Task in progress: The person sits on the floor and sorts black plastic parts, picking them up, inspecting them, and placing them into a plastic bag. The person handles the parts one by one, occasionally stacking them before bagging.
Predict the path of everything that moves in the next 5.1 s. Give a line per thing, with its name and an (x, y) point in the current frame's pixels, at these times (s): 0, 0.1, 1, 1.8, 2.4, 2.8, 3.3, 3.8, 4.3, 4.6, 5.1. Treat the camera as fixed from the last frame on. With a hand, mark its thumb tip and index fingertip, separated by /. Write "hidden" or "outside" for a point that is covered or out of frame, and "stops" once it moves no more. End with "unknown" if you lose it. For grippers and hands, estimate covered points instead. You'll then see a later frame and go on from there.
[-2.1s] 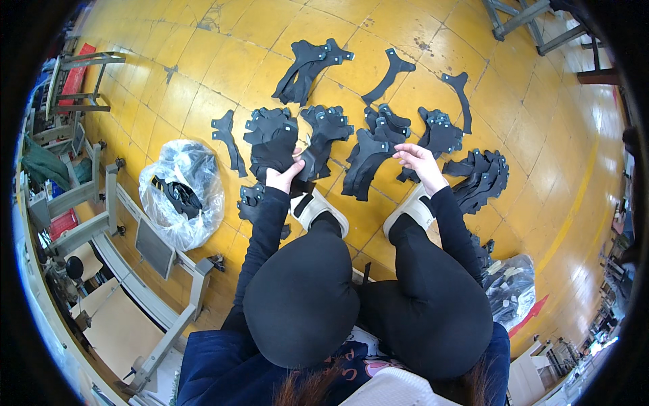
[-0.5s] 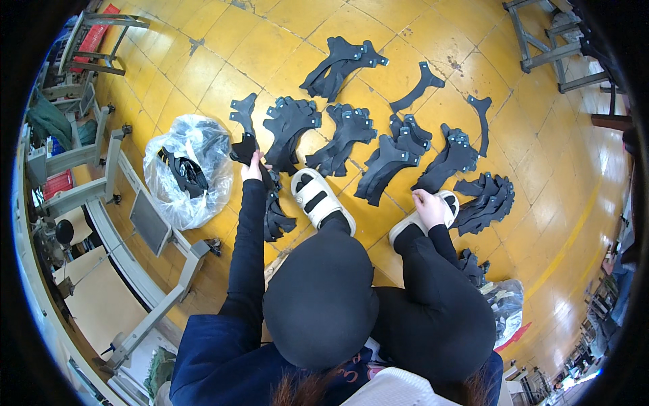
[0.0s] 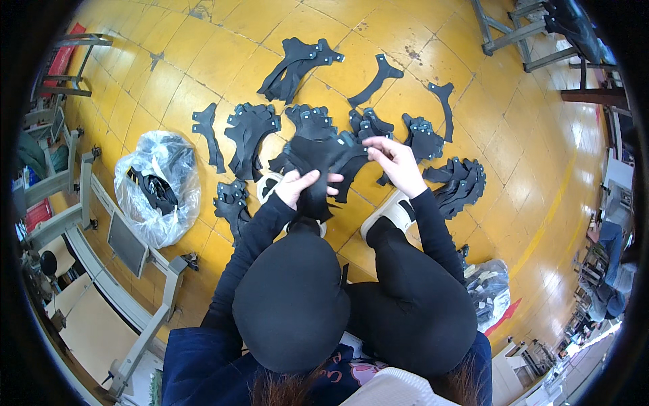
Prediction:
stack of black Y-shaped parts: (317, 165) (330, 170) (326, 176) (334, 181) (290, 155) (223, 128) (223, 155) (328, 163) (318, 163) (317, 165) (323, 168)
black Y-shaped part: hidden hidden (376, 151) (428, 147) stops
black Y-shaped part: hidden hidden hidden hidden hidden hidden hidden hidden (355, 159) (368, 150) (465, 182)
left hand: (314, 171)/(329, 165) (329, 176)/(342, 170) (332, 197)/(335, 187) (335, 195)/(343, 190) (303, 173)/(304, 163) (240, 139)/(238, 130) (232, 165)/(233, 156) (327, 176)/(335, 169) (328, 180)/(333, 170) (328, 184)/(335, 177) (327, 182)/(338, 182)
right hand: (374, 153)/(368, 146) (377, 147)/(370, 141) (404, 147)/(403, 148) (386, 168)/(379, 169) (392, 158)/(388, 154) (395, 156)/(391, 154) (400, 157)/(394, 154) (375, 163)/(371, 149) (383, 159)/(383, 150) (396, 153)/(395, 145) (469, 207)/(470, 200)

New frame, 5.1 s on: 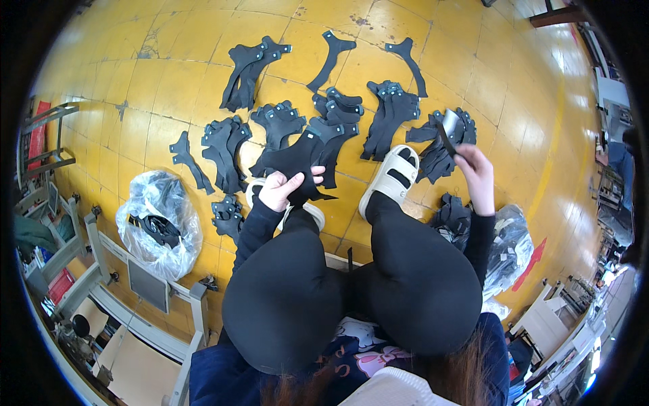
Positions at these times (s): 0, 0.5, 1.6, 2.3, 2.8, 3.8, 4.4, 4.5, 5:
stack of black Y-shaped parts: (293, 162) (253, 159) (284, 166) (278, 162) (256, 161) (244, 171) (317, 160) (318, 162) (308, 146)
black Y-shaped part: (447, 134) (446, 215) stops
black Y-shaped part: hidden hidden hidden (368, 118) (388, 104) (388, 104) (388, 104) (388, 104) hidden
black Y-shaped part: hidden hidden hidden hidden hidden hidden (332, 152) (331, 153) (396, 113)
left hand: (300, 174)/(312, 171) (259, 164)/(263, 151) (289, 177)/(284, 173) (286, 170)/(293, 153) (262, 168)/(266, 168) (245, 180)/(254, 172) (324, 163)/(316, 169) (326, 163)/(323, 164) (315, 152)/(320, 155)
right hand: (457, 159)/(457, 152) (454, 222)/(453, 218) (334, 162)/(331, 149) (374, 124)/(372, 125) (362, 132)/(357, 123) (346, 145)/(342, 138) (349, 150)/(355, 147) (355, 149)/(357, 147) (408, 117)/(411, 114)

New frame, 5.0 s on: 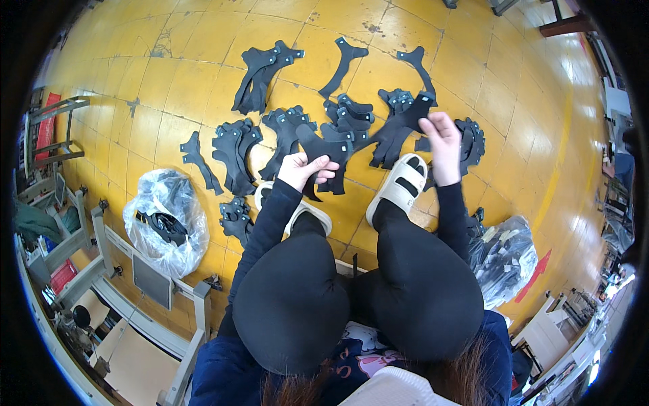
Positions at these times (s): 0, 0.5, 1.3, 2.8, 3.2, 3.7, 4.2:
black Y-shaped part: (406, 122) (401, 150) (452, 143) hidden hidden hidden hidden
left hand: (325, 158)/(330, 162) (321, 163)/(326, 166) (222, 159)/(215, 150) unknown
right hand: (417, 126)/(420, 123) (421, 149)/(418, 144) (437, 162)/(439, 152) (446, 304)/(445, 302) (406, 324)/(422, 318) (405, 326)/(418, 322) (413, 319)/(436, 315)

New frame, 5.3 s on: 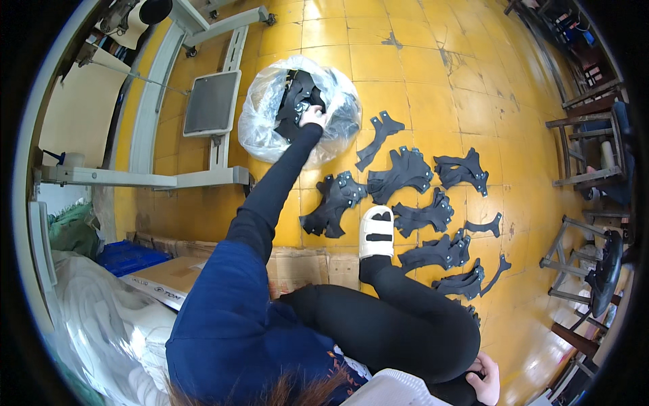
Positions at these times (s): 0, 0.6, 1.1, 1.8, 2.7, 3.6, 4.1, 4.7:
small bunch of black Y-shaped parts: hidden (307, 106) (297, 112) (405, 182) (498, 271) (490, 241) (468, 223) (447, 267)
black Y-shaped part: hidden hidden hidden hidden hidden (483, 275) (503, 278) (491, 271)
left hand: (327, 114)/(321, 108) (311, 121)/(296, 110) (296, 123)/(293, 124) (387, 192)/(400, 171) (475, 242)/(454, 266) (485, 250)/(489, 247) (465, 232)/(469, 229) (444, 274)/(434, 269)
right hand: (468, 374)/(473, 351) (476, 365)/(478, 348) (475, 365)/(477, 347) (482, 342)/(487, 324) (490, 283)/(486, 281) (486, 282)/(481, 276) (502, 285)/(497, 286) (495, 294)/(497, 286)

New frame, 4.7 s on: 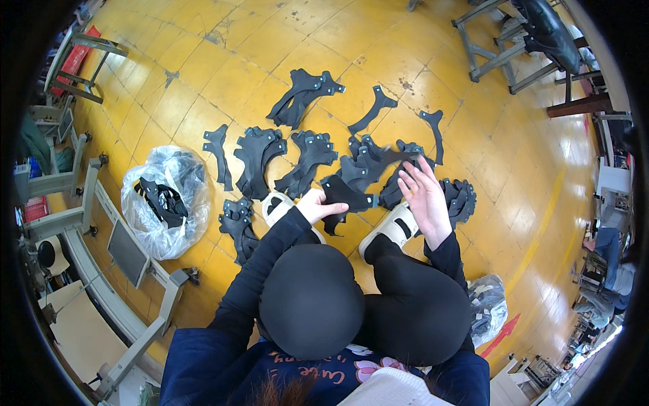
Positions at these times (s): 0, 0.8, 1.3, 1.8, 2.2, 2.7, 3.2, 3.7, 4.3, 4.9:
small bunch of black Y-shaped parts: (345, 198) (353, 193) (346, 201) (314, 101) (283, 107) (319, 151) (335, 173) (321, 190) (300, 193) (342, 198)
black Y-shaped part: hidden hidden hidden hidden hidden (341, 160) (356, 184) (399, 160) (350, 176) (350, 176)
left hand: (345, 209)/(338, 210) (361, 202)/(349, 207) (351, 211)/(336, 216) (315, 111)/(311, 110) (279, 116)/(272, 116) (322, 159)/(296, 173) (345, 188)/(316, 197) (334, 203)/(337, 202) (320, 204)/(318, 215) (347, 206)/(352, 209)
right hand: (418, 170)/(416, 159) (426, 173)/(416, 166) (424, 172)/(415, 166) (424, 172)/(416, 167) (416, 171)/(407, 166) (400, 177)/(391, 171) (388, 187)/(386, 181) (420, 170)/(419, 162) (410, 179)/(404, 169) (372, 191)/(363, 183)

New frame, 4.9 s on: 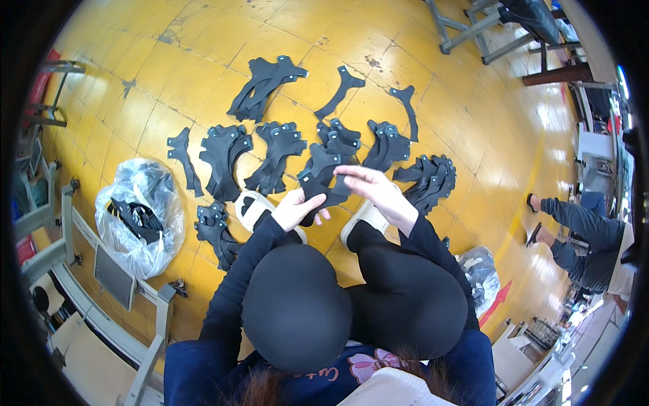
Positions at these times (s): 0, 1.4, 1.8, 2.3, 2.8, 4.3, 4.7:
black Y-shaped part: hidden (322, 176) (360, 130) (444, 118) (412, 109) stops
left hand: (324, 199)/(329, 200) (317, 193)/(323, 190) (322, 199)/(328, 186) (313, 198)/(321, 186) (295, 188)/(300, 178) (151, 224)/(152, 228) (159, 240)/(161, 244)
right hand: (348, 181)/(338, 172) (351, 158)/(340, 154) (376, 130)/(373, 131) (452, 121)/(454, 117) (418, 135)/(422, 125) (404, 175)/(399, 166) (395, 175)/(390, 169)

